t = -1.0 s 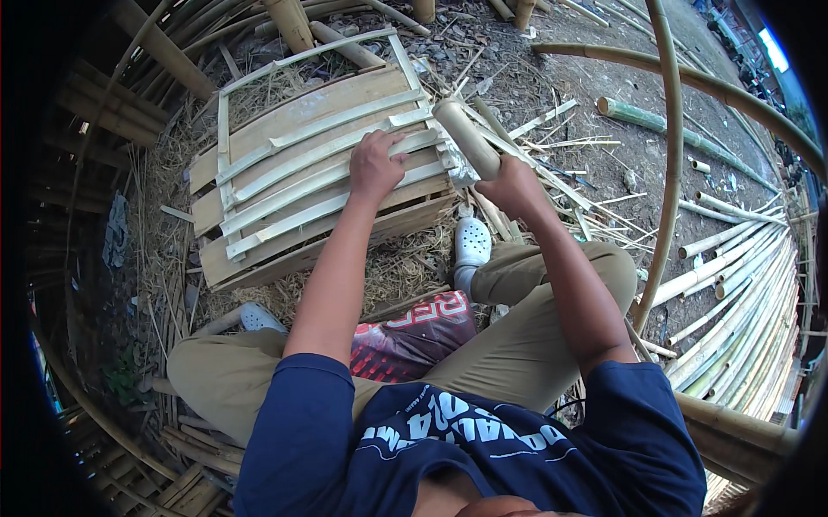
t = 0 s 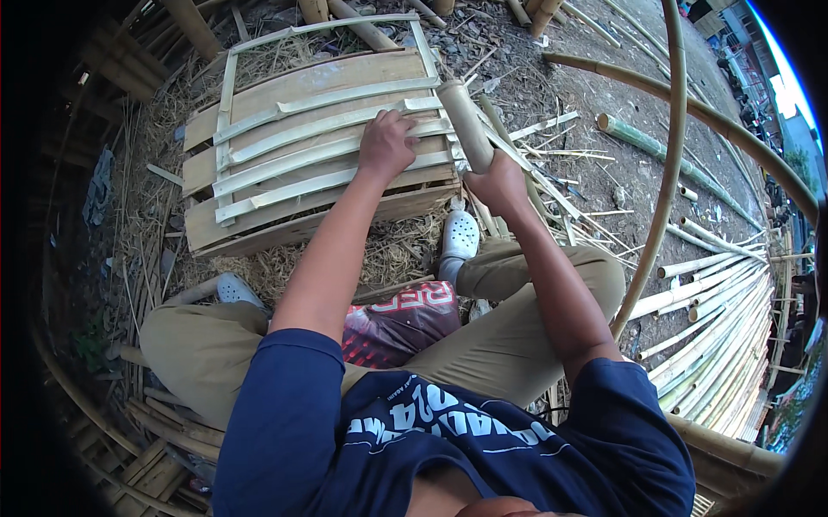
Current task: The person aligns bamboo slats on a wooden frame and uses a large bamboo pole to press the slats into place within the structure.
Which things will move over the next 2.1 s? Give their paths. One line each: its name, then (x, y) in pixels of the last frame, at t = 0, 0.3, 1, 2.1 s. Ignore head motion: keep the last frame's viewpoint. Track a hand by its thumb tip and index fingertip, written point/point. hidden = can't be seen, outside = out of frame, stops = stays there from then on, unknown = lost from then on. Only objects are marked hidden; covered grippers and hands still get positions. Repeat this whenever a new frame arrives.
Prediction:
short thick bamboo pole: (467, 128) (536, 98) (469, 133) (564, 21)
right hand: (471, 178)/(485, 172) (489, 151)/(501, 149) (476, 179)/(490, 171) (540, 94)/(552, 90)

